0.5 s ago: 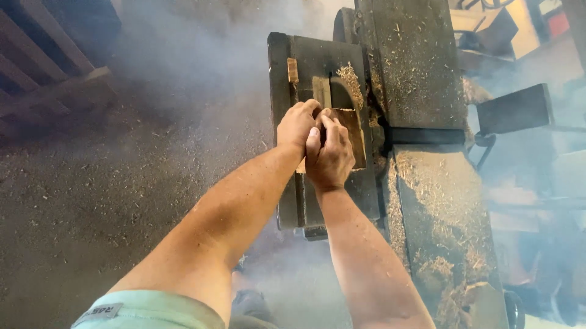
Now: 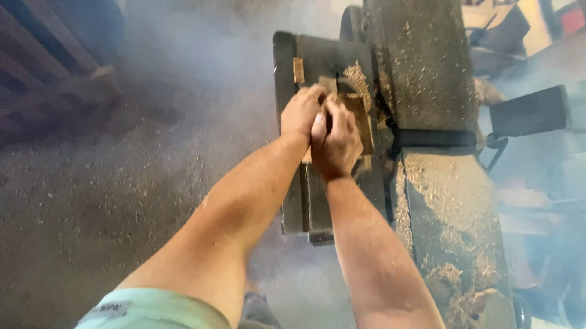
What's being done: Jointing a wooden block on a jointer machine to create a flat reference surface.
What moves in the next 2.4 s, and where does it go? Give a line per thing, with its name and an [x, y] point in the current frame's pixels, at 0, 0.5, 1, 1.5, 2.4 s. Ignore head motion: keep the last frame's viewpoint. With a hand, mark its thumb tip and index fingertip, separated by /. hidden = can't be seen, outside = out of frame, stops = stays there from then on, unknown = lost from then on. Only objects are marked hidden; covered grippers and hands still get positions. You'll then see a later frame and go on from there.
brown wooden block: [342, 126] [340, 99] [338, 62] [333, 22] outside
left hand: [327, 107]/[324, 103] [325, 78]/[321, 75] [322, 48]/[320, 44] [319, 17]/[318, 13] outside
right hand: [319, 119]/[329, 106] [318, 88]/[327, 77] [312, 48]/[323, 39] [308, 5]/outside outside

